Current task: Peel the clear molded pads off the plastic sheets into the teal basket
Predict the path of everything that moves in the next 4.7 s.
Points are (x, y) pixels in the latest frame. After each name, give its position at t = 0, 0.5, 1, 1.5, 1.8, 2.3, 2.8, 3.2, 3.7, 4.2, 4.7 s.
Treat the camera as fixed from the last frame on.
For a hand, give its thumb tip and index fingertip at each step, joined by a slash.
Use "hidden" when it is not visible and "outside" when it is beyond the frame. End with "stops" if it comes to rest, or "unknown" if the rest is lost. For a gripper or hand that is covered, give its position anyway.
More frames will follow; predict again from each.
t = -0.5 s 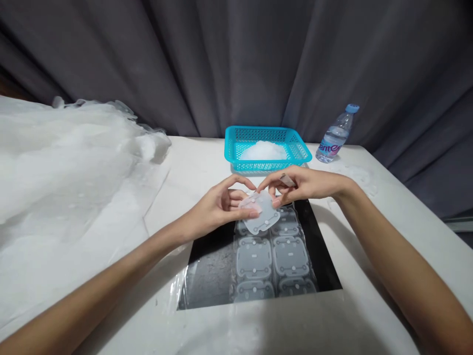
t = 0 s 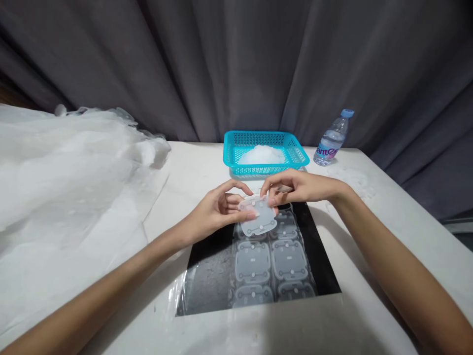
clear molded pad: (285, 226) (285, 226) (285, 226) (285, 226) (285, 226) (285, 226) (285, 226) (285, 226) (286, 216) (293, 210) (280, 225)
thin white stick tool: (283, 191) (281, 191) (295, 139) (335, 225) (323, 234) (325, 235) (336, 238) (333, 239) (317, 234) (334, 214) (302, 202)
left hand: (255, 216)/(250, 198) (255, 215)/(249, 200) (281, 257)/(284, 222) (280, 249)/(286, 223) (284, 250)/(287, 224) (284, 253)/(284, 220) (285, 251)/(284, 220) (286, 245)/(283, 219) (287, 239)/(278, 199) (276, 211)/(273, 218) (274, 219)/(272, 222)
right hand: (270, 206)/(262, 203) (269, 204)/(268, 206) (291, 136)/(289, 141) (306, 225)/(301, 232) (296, 237)/(292, 235) (296, 238)/(292, 238) (306, 236)/(298, 238) (303, 237)/(296, 238) (294, 223)/(284, 222) (301, 213)/(293, 215) (286, 197)/(281, 207)

